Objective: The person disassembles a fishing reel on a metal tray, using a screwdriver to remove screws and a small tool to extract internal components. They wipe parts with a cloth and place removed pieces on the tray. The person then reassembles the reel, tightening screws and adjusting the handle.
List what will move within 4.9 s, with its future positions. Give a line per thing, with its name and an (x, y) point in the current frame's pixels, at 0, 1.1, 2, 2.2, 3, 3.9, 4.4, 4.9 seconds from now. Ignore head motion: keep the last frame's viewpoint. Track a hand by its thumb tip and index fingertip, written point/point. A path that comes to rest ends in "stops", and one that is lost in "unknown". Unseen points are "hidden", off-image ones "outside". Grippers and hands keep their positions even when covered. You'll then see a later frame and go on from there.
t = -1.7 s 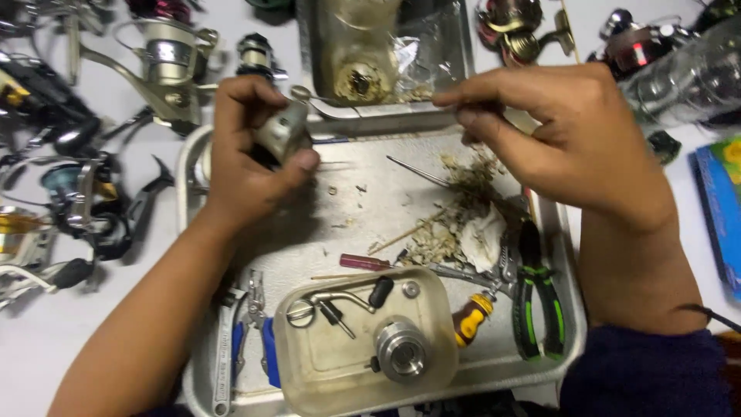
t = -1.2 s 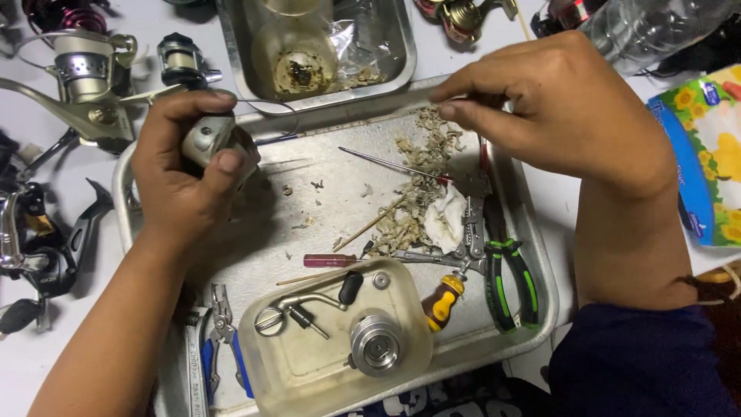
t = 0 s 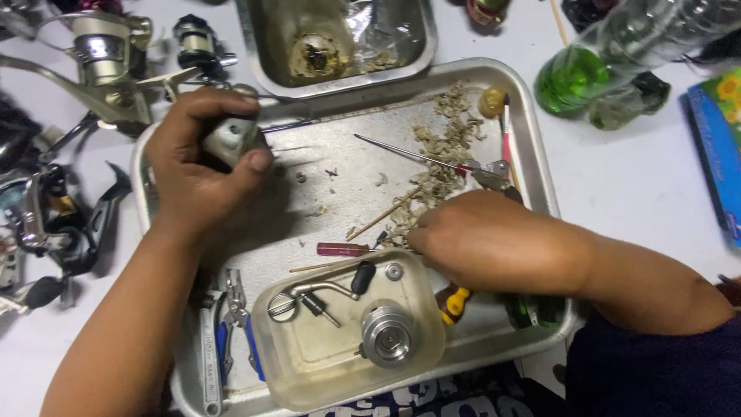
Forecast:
silver reel rotor with bail wire: (232, 139) (269, 146) (297, 162) (298, 162) (300, 165) (305, 167) (305, 166) (302, 161)
screwdriver with translucent pink handle: (359, 249) outside (474, 171) (471, 203) (441, 279) (454, 258) (433, 288) (515, 178)
left hand: (261, 149)/(245, 108) (307, 171)/(286, 91) (337, 194)/(314, 110) (337, 194)/(314, 110) (338, 185)/(306, 109) (343, 193)/(309, 112) (344, 193)/(310, 112) (336, 198)/(310, 96)
right hand: (438, 254)/(447, 257) (384, 132)/(400, 98) (360, 185)/(377, 175) (357, 191)/(372, 187) (361, 212)/(368, 209) (374, 212)/(374, 215) (366, 220)/(378, 218) (389, 158)/(419, 162)

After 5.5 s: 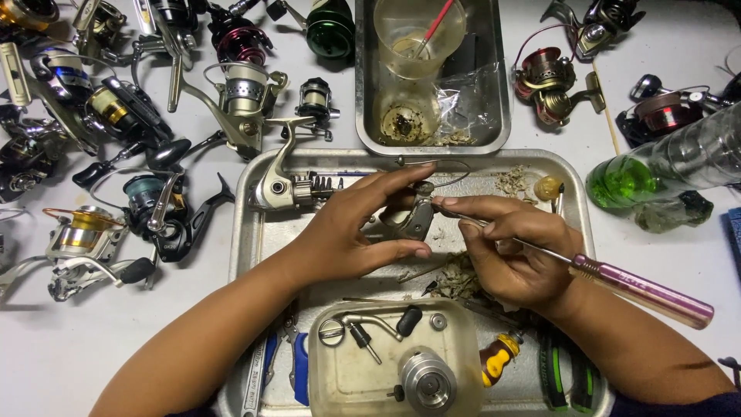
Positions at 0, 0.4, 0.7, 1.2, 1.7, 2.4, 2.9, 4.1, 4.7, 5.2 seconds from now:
silver reel rotor with bail wire: (411, 215) (409, 218) (409, 216) (397, 189) (387, 176) (356, 152) (360, 158) (361, 157) (393, 171) (397, 173)
screwdriver with translucent pink handle: (585, 265) (571, 285) (579, 265) (633, 240) (642, 231) (499, 153) (480, 192) (454, 204) (647, 200) (604, 262)
left hand: (424, 257)/(431, 168) (425, 260)/(425, 171) (423, 259)/(425, 169) (417, 219)/(427, 197) (407, 200)/(432, 198) (370, 192)/(373, 201) (368, 209)/(369, 216) (373, 194)/(368, 220) (407, 215)/(376, 191) (405, 218)/(387, 193)
right hand: (467, 230)/(495, 236) (454, 236)/(486, 247) (462, 233)/(485, 238) (499, 220)/(528, 215) (508, 215)/(505, 208) (494, 215)/(474, 205) (461, 247)/(447, 247) (457, 252)/(431, 263) (485, 217)/(501, 207) (458, 229)/(482, 229)

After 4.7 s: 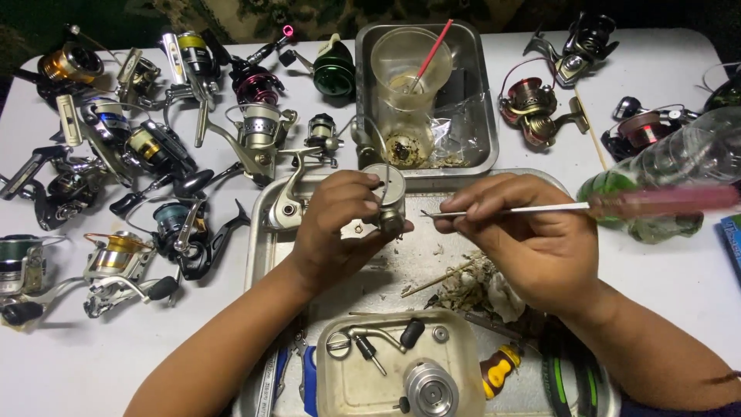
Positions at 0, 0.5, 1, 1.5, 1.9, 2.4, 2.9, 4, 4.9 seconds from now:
screwdriver with translucent pink handle: (596, 206) (564, 261) (563, 258) (554, 260) (544, 246) (564, 257) (557, 270) (554, 216) (432, 225)
left hand: (401, 230)/(369, 208) (398, 233)/(379, 210) (399, 232)/(386, 212) (394, 232)/(387, 214) (390, 231)/(396, 218) (396, 234)/(392, 214) (397, 235)/(394, 215) (396, 231)/(392, 208) (392, 222)/(366, 173)
right hand: (464, 228)/(476, 218) (440, 239)/(460, 237) (437, 244)/(458, 237) (432, 243)/(450, 243) (433, 249)/(444, 242) (440, 249)/(460, 243) (433, 249)/(456, 250) (441, 238)/(457, 226) (515, 278)/(508, 264)

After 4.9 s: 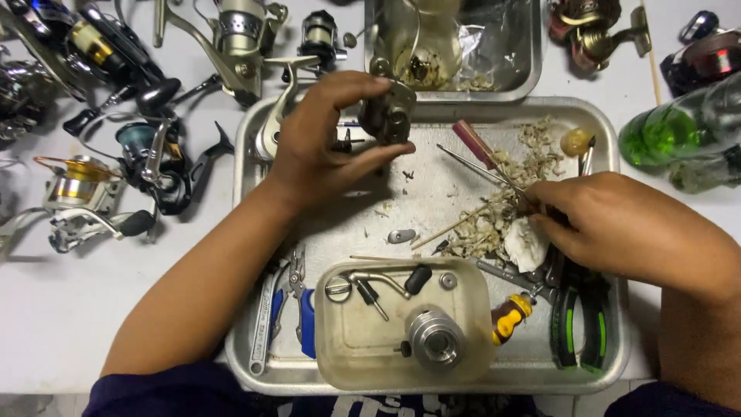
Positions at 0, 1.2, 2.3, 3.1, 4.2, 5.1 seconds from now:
silver reel rotor with bail wire: (388, 111) (378, 105) (382, 111) (420, 163) (417, 143) (390, 132)
small oval metal cover plate: (402, 236) (402, 211) (405, 223) stops
left hand: (404, 153)/(376, 86) (404, 143)/(367, 74) (407, 152)/(375, 70) (420, 190)/(429, 143) (423, 198)/(420, 88) (412, 177)/(404, 105)
right hand: (537, 224)/(530, 208) (412, 218)/(425, 223) (418, 225)/(422, 230) (466, 137)/(450, 130) (490, 123)/(469, 110) (484, 127)/(468, 129)

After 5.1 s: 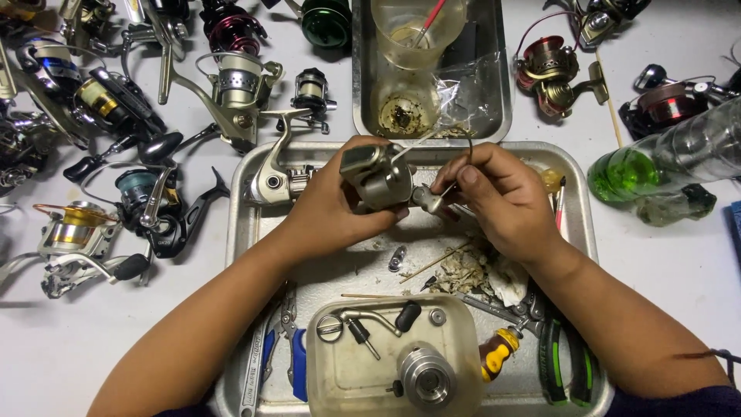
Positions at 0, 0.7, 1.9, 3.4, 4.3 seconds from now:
silver reel rotor with bail wire: (380, 178) (336, 150) (369, 171) (342, 158) (348, 154)
long thin screwdriver with red handle: (444, 198) (444, 198) hidden (512, 221) (520, 226)
left hand: (401, 219)/(392, 154) (381, 184)/(359, 141) (402, 207)/(336, 119) (374, 191)/(372, 167) (363, 183)/(372, 159)
right hand: (464, 174)/(450, 175) (453, 174)/(446, 165) (430, 174)/(424, 193) (536, 249)/(530, 231) (566, 241)/(523, 216)

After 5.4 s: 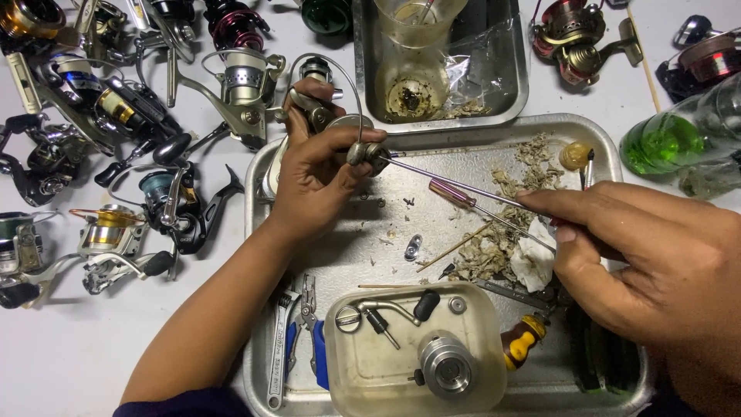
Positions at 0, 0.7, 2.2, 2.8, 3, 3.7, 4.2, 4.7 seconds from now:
silver reel rotor with bail wire: (347, 137) (335, 133) (328, 134) (329, 133) (328, 135) (328, 129) (351, 141) (349, 139)
long thin screwdriver with red handle: (515, 204) (492, 212) (482, 208) (469, 208) (468, 209) (471, 209) (518, 180) (516, 176)
left hand: (366, 161)/(377, 134) (367, 167)/(374, 140) (357, 158)/(371, 148) (357, 161)/(370, 148) (353, 162)/(370, 151) (362, 162)/(370, 143) (334, 150)/(357, 132) (328, 142)/(349, 122)
right hand: (568, 216)/(527, 196) (527, 233)/(479, 202) (517, 222)/(452, 195) (499, 235)/(452, 200) (498, 230)/(455, 202) (510, 223)/(455, 191) (539, 204)/(500, 169) (540, 202)/(514, 169)

